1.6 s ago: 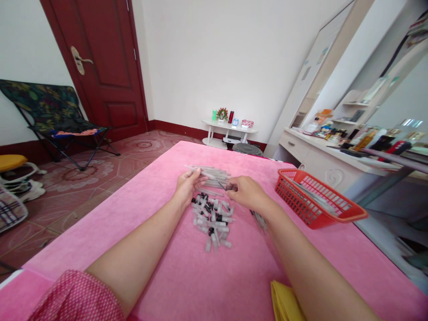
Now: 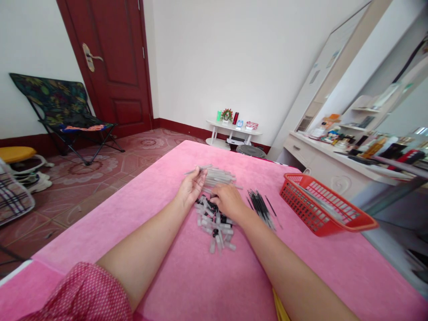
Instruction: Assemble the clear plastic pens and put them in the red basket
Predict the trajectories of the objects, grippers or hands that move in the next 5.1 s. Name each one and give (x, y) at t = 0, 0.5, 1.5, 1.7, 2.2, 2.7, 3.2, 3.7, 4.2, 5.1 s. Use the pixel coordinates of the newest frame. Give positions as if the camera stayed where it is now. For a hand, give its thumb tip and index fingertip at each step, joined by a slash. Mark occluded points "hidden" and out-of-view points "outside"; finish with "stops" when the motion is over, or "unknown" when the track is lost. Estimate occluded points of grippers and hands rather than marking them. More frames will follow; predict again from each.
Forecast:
clear plastic pen barrel: (198, 169) (203, 173) (216, 176) (216, 177) (218, 177) (219, 177) (219, 178) (219, 178) (219, 178) (202, 170)
small black pen tip: hidden (221, 182) (230, 178) (229, 178) (230, 178) hidden hidden hidden hidden hidden
left hand: (199, 168)/(199, 168) (203, 170)/(203, 170) (213, 173)/(212, 175) (214, 174)/(213, 175) (216, 175)/(214, 174) (218, 177)/(216, 174) (218, 177)/(216, 174) (219, 177)/(216, 174) (218, 177)/(216, 175) (205, 167)/(209, 167)
right hand: (212, 200)/(212, 199) (222, 190)/(218, 185) (230, 179)/(231, 177) (230, 180)/(230, 177) (231, 181)/(231, 179) (233, 177)/(232, 185) (232, 177)/(232, 185) (233, 176)/(232, 189) (231, 176)/(232, 188) (226, 197)/(222, 194)

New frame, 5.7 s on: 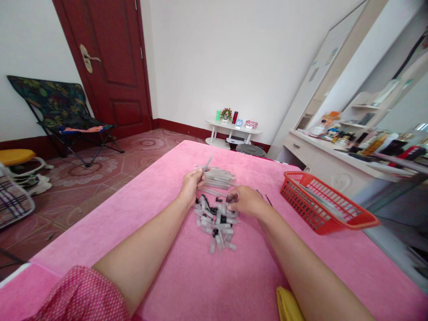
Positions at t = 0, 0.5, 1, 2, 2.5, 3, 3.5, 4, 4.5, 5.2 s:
clear plastic pen barrel: (205, 169) (217, 177) (222, 178) (225, 179) (225, 179) (228, 184) (235, 177) (316, 175) (323, 180) (305, 184)
clear pen cap: (230, 203) (239, 182) (241, 177) (240, 176) (238, 178) hidden hidden hidden hidden hidden
left hand: (205, 168)/(210, 170) (215, 174)/(213, 182) (219, 178)/(214, 187) (221, 179)/(216, 188) (222, 179)/(224, 186) (224, 187)/(226, 184) (231, 179)/(231, 183) (220, 180)/(220, 183) (217, 178)/(218, 181) (213, 174)/(215, 178)
right hand: (231, 207)/(228, 204) (238, 179)/(236, 179) (243, 176)/(242, 174) (241, 175)/(241, 175) (240, 179)/(236, 180) (238, 182)/(241, 187) (249, 166)/(249, 171) (334, 171)/(335, 169) (338, 177)/(334, 170) (301, 189)/(308, 191)

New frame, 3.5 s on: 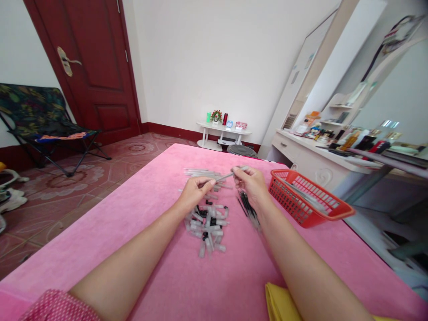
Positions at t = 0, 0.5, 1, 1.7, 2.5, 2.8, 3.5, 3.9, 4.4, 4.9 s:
clear plastic pen barrel: (221, 178) (298, 172) (304, 176) (289, 181) hidden hidden hidden hidden hidden hidden
black ink refill: hidden hidden hidden hidden hidden hidden hidden hidden (236, 199) (219, 186)
left hand: (217, 181)/(219, 184) (208, 182)/(208, 185) (205, 180)/(206, 183) (200, 177)/(203, 181) (197, 175)/(200, 178) (196, 175)/(200, 178) (203, 177)/(206, 179) (196, 173)/(197, 176) stops
right hand: (234, 167)/(235, 172) (312, 167)/(313, 165) (316, 173)/(312, 166) (286, 186)/(293, 188) (234, 179)/(233, 179) (213, 197)/(211, 192) (216, 186)/(215, 184) (253, 192)/(252, 192) (242, 203)/(242, 200) (226, 193)/(221, 194)

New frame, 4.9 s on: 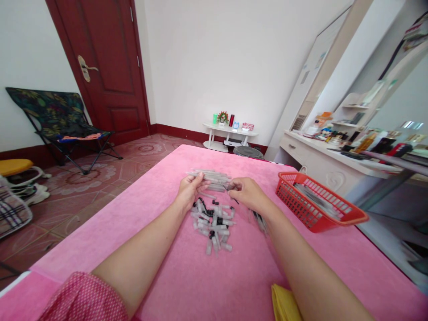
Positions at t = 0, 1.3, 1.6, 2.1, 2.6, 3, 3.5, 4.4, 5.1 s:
clear plastic pen barrel: (201, 176) (191, 172) (194, 173) (207, 178) (209, 180) (213, 180) (212, 180) (213, 182) (199, 177)
small black pen tip: hidden (214, 201) (218, 196) (223, 181) (223, 181) hidden hidden hidden hidden
left hand: (204, 174)/(204, 176) (188, 170)/(189, 170) (194, 170)/(195, 172) (206, 175)/(206, 177) (207, 176)/(208, 177) (209, 177)/(209, 177) (210, 178)/(210, 178) (210, 179)/(210, 179) (202, 173)/(204, 169)
right hand: (232, 193)/(228, 194) (217, 202)/(214, 201) (219, 199)/(217, 199) (223, 184)/(224, 181) (224, 184)/(223, 182) (225, 179)/(224, 187) (223, 181)/(225, 190) (223, 182)/(224, 192) (218, 194)/(224, 201)

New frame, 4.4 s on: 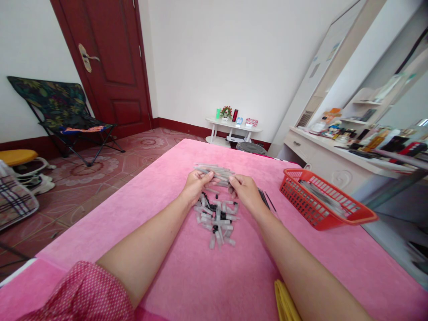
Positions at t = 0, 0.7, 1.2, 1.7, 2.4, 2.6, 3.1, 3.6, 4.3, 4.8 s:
clear plastic pen barrel: (217, 177) (204, 171) (210, 170) (221, 178) (222, 179) (224, 179) (224, 177) (225, 180) (225, 182) (259, 165)
clear pen cap: hidden hidden (228, 201) (240, 180) (230, 179) (238, 174) (238, 174) (235, 177) hidden hidden
left hand: (215, 174)/(215, 173) (206, 167)/(208, 163) (214, 170)/(217, 169) (221, 181)/(222, 176) (224, 184)/(226, 178) (223, 182)/(225, 178) (222, 182)/(224, 178) (223, 182)/(221, 190) (220, 183)/(222, 180) (217, 175)/(218, 169)
right hand: (228, 177)/(229, 188) (223, 189)/(228, 196) (230, 202)/(225, 199) (239, 176)/(241, 177) (227, 184)/(227, 177) (238, 176)/(240, 171) (239, 174)/(240, 170) (239, 178)/(236, 180) (237, 179)/(238, 189) (270, 171)/(265, 168)

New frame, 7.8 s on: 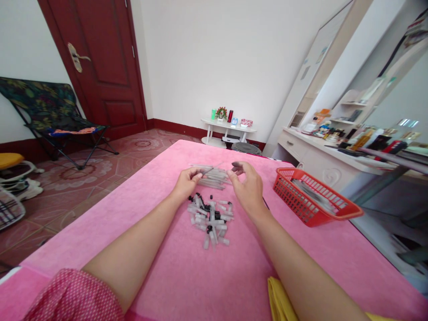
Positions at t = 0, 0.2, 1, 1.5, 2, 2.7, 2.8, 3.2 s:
clear plastic pen barrel: (203, 172) (197, 168) (213, 180) stops
small black pen tip: (211, 197) (211, 197) (227, 179) (224, 181) hidden hidden hidden hidden
left hand: (204, 175)/(207, 173) (199, 171)/(200, 167) (207, 183)/(213, 181) (206, 184)/(213, 181) (208, 185)/(215, 182) stops
right hand: (229, 174)/(230, 164) (216, 193)/(211, 194) (228, 179)/(226, 178) (224, 183)/(224, 181) (226, 184)/(224, 181) (226, 181)/(226, 188) (224, 183)/(226, 186) (226, 181)/(226, 191)

